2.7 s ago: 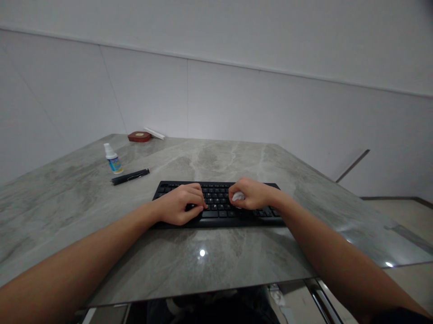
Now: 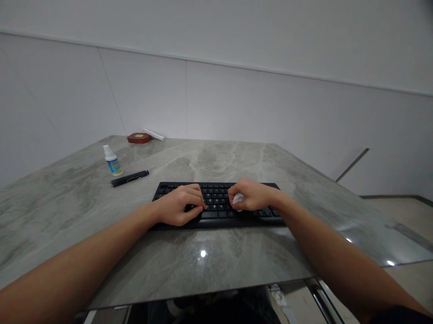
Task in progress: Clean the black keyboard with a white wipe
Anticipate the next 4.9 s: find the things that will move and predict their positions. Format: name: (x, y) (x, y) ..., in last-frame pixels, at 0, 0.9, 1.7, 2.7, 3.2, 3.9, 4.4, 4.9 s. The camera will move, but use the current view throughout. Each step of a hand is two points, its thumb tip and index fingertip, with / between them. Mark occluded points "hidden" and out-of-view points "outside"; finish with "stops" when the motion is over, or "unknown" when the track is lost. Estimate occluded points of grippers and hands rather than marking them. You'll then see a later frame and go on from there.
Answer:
crumpled white wipe: (238, 200) (239, 199) (237, 197) (248, 197) (243, 198) (242, 201) (249, 198) (250, 200)
right hand: (236, 207)/(234, 209) (238, 206)/(235, 208) (237, 204)/(234, 206) (248, 205)/(245, 205) (243, 204)/(239, 206) (243, 210)/(240, 209) (249, 207)/(244, 205) (252, 209)/(248, 207)

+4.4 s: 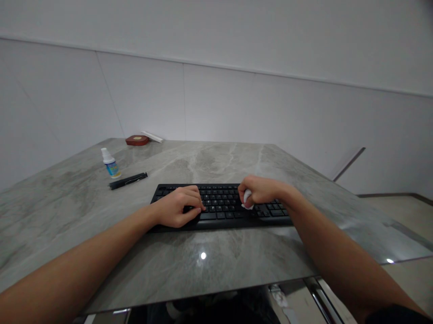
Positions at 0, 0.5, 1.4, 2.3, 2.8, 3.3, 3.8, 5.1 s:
right hand: (247, 208)/(243, 206) (250, 210)/(246, 208) (252, 210)/(247, 209) (255, 207)/(250, 206) (240, 208)/(237, 208) (239, 210)/(235, 210) (251, 208)/(247, 206) (240, 206)/(236, 200)

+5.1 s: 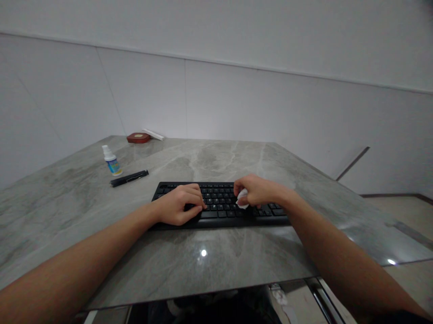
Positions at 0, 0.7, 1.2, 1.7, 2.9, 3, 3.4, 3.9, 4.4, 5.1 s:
crumpled white wipe: (242, 198) (240, 201) (240, 200) (247, 201) (240, 199) (242, 202) (244, 202) (252, 198) (244, 199) (264, 198)
right hand: (242, 204)/(238, 198) (239, 206)/(237, 204) (239, 206)/(236, 205) (245, 208)/(244, 205) (238, 206)/(236, 203) (239, 208)/(237, 205) (243, 209)/(241, 207) (253, 205)/(250, 202) (243, 206)/(241, 203) (264, 203)/(261, 201)

